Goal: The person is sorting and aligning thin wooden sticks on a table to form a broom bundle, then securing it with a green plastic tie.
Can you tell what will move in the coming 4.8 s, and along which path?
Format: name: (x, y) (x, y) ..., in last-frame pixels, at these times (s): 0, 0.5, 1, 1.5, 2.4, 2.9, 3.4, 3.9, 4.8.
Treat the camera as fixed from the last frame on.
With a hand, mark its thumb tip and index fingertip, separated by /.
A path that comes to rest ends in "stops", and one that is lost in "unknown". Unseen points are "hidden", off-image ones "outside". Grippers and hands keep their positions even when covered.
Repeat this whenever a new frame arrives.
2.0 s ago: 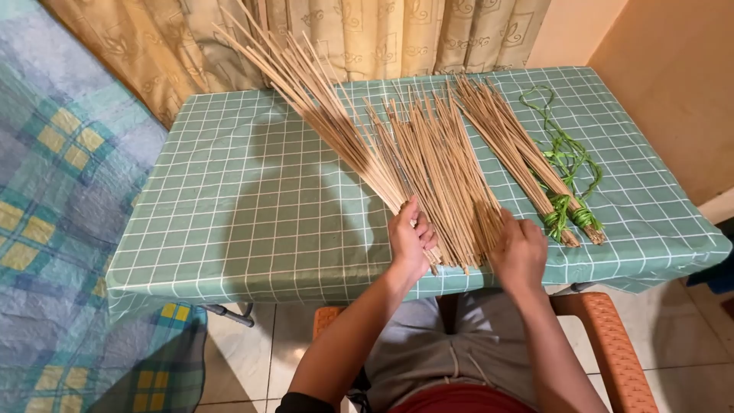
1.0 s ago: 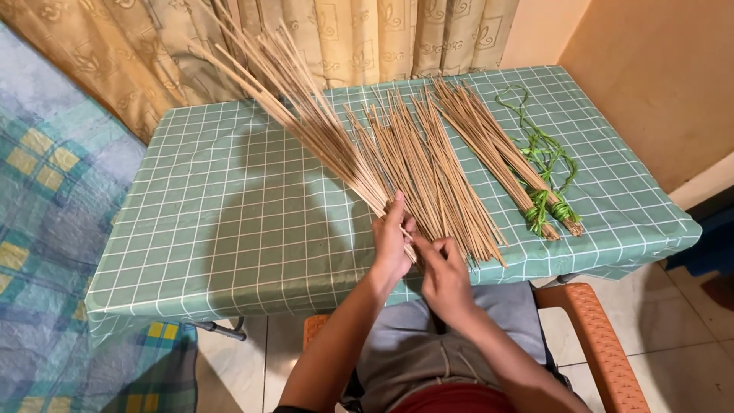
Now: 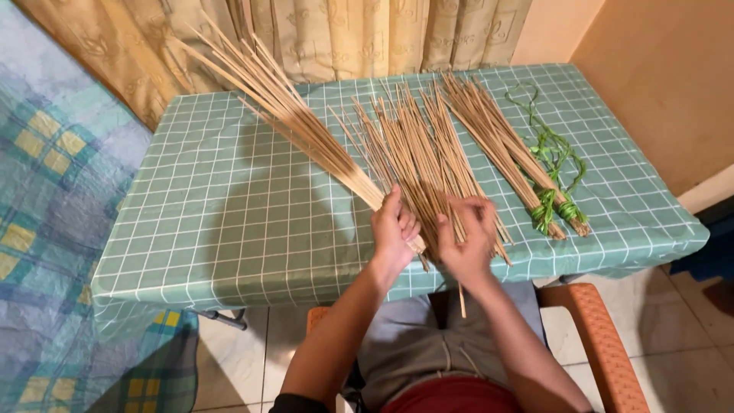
fanned bundle of thin wooden sticks: (318, 142) (318, 139) (318, 140) (316, 138) (322, 134) (273, 142) (303, 154) (298, 133) (304, 148)
thin wooden stick: (447, 227) (447, 227) (451, 216) (446, 176) (372, 161) (319, 167) hidden hidden hidden
left hand: (394, 185)/(396, 215) (394, 182)/(393, 216) (394, 188)/(392, 219) (394, 189)/(393, 218) (418, 197)/(416, 213) (372, 180)/(374, 204) (393, 181)/(397, 210) (384, 185)/(390, 214) (391, 195)/(385, 220)
right hand: (441, 214)/(446, 198) (461, 231)/(464, 206) (452, 236)/(461, 206) (462, 230)/(464, 203) (427, 233)/(419, 224) (423, 249)/(425, 247) (416, 246)/(422, 248) (408, 216)/(408, 231) (449, 236)/(450, 218)

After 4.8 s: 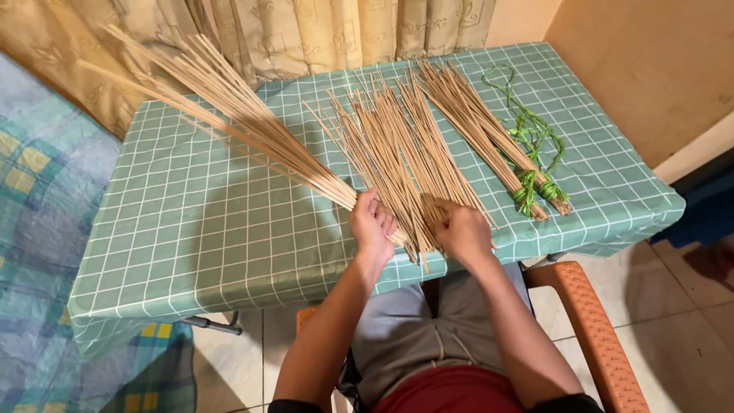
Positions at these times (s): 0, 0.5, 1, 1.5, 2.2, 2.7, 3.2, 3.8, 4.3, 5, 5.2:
fanned bundle of thin wooden sticks: (279, 148) (285, 141) (284, 142) (279, 144) (291, 132) (294, 143) (282, 144) (261, 151) (270, 149) (290, 153) (296, 171)
thin wooden stick: hidden hidden (415, 171) (407, 156) (335, 166) (339, 146) (336, 151) (306, 143) (330, 147) (351, 145) (348, 143)
left hand: (372, 189)/(369, 215) (375, 192)/(372, 215) (375, 192)/(373, 215) (371, 191)/(370, 214) (370, 179)/(387, 186) (374, 177)/(388, 210) (362, 177)/(384, 192) (348, 181)/(371, 202) (380, 187)/(383, 218) (397, 186)/(414, 217) (402, 188)/(422, 216)
right hand: (435, 225)/(434, 207) (421, 223)/(429, 217) (450, 203)/(449, 195) (467, 194)/(460, 190) (420, 222)/(408, 220) (405, 221)/(402, 207) (401, 226)/(398, 222) (432, 218)/(420, 194) (405, 229)/(399, 207) (418, 234)/(420, 195) (421, 241)/(435, 185)

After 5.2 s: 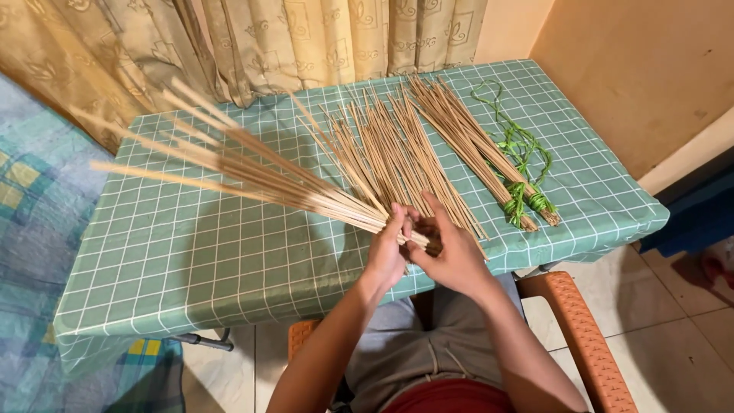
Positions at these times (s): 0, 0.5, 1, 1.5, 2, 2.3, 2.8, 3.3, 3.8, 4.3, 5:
fanned bundle of thin wooden sticks: (287, 185) (290, 206) (288, 196) (274, 182) (290, 174) (294, 187) (302, 176) (323, 168) (322, 146) (341, 156) (352, 153)
thin wooden stick: (338, 157) (323, 160) (320, 166) hidden hidden hidden hidden hidden hidden hidden hidden
left hand: (392, 201)/(413, 228) (412, 212)/(425, 225) (389, 200)/(395, 221) (381, 200)/(381, 237) (402, 204)/(408, 213) (405, 220)/(417, 211) (406, 202)/(407, 202) (414, 219)/(416, 222) (364, 189)/(376, 205) (363, 189)/(372, 210) (380, 199)/(380, 216)
right hand: (411, 253)/(424, 198) (423, 254)/(425, 246) (430, 255)/(432, 248) (410, 255)/(422, 256) (424, 248)/(425, 235) (423, 245)/(429, 234) (428, 250)/(418, 210) (426, 257)/(439, 190) (375, 270)/(385, 244) (417, 245)/(416, 222) (416, 249)/(424, 211)

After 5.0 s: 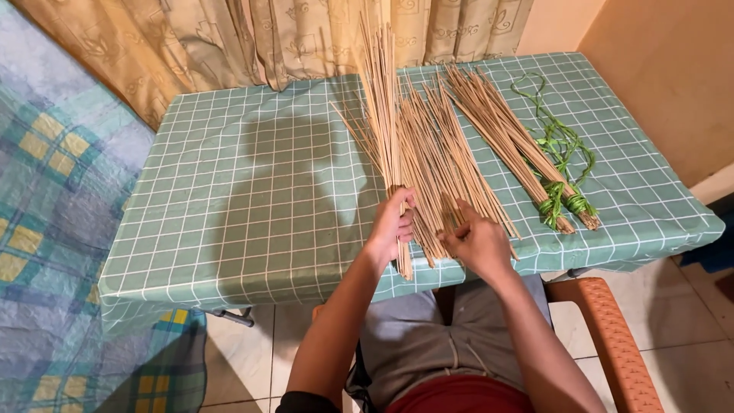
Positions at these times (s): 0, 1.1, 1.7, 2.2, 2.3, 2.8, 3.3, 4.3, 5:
fanned bundle of thin wooden sticks: (388, 140) (381, 129) (306, 141) (333, 137) (331, 132) (351, 122) (361, 127) (369, 136) (352, 126)
thin wooden stick: hidden hidden hidden hidden hidden hidden hidden (465, 166) (363, 149)
left hand: (412, 188)/(411, 205) (425, 188)/(421, 209) (363, 172)/(378, 198) (409, 183)/(417, 223) (409, 182)/(415, 222) (420, 191)/(414, 214) (416, 188)/(407, 209) (418, 193)/(409, 209) (404, 179)/(406, 204)
right hand: (444, 241)/(455, 204) (413, 246)/(420, 217) (420, 244)/(414, 239) (424, 240)/(425, 222) (421, 240)/(422, 220) (418, 242)/(432, 210) (448, 232)/(456, 213) (496, 215)/(485, 204) (416, 243)/(418, 234)

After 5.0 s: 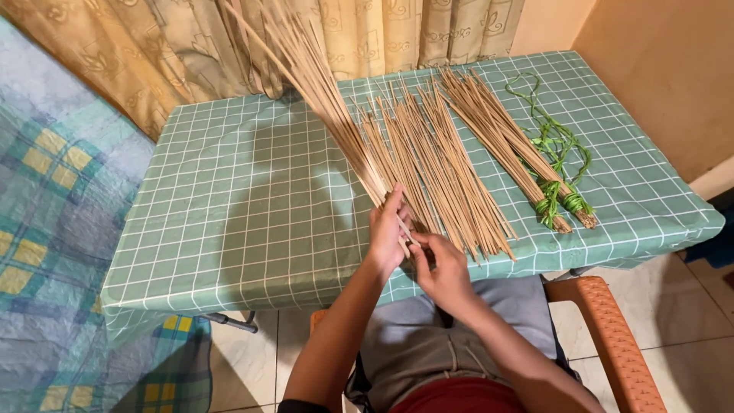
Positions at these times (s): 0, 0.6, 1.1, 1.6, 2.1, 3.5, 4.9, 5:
fanned bundle of thin wooden sticks: (344, 132) (329, 153) (357, 162) (356, 166) (347, 162) (343, 174) (342, 144) (337, 141)
left hand: (397, 183)/(400, 208) (379, 185)/(388, 215) (392, 194)/(388, 213) (393, 196)/(389, 213) (382, 191)/(389, 213) (384, 191)/(387, 218) (390, 187)/(398, 204) (392, 189)/(391, 205)
right hand: (411, 247)/(413, 238) (416, 253)/(420, 246) (440, 237)/(451, 224) (455, 232)/(456, 225) (435, 259)/(425, 224) (445, 230)/(455, 217) (407, 256)/(398, 230) (403, 255)/(395, 237)

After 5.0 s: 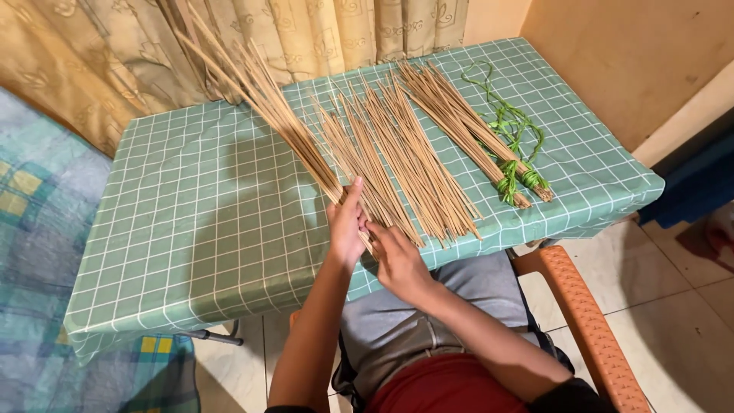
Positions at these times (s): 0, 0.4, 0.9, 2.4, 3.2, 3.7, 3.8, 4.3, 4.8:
fanned bundle of thin wooden sticks: (298, 138) (291, 141) (285, 147) (290, 149) (293, 145) (295, 142) (293, 139) (279, 155) (306, 152)
thin wooden stick: hidden hidden hidden hidden (414, 154) (351, 167) (322, 159) (307, 157) hidden
left hand: (359, 180)/(359, 197) (354, 182)/(351, 203) (343, 176)/(348, 206) (371, 190)/(376, 218) (353, 187)/(352, 211) (348, 185)/(365, 194) (361, 181)/(364, 206) (353, 178)/(364, 201) (384, 189)/(386, 217)
right hand: (375, 244)/(366, 228) (375, 245)/(368, 234) (368, 243)/(374, 239) (403, 234)/(395, 235) (453, 191)/(450, 195) (407, 217)/(402, 221) (388, 235)/(387, 237) (378, 236)/(382, 236) (417, 247)/(398, 240)

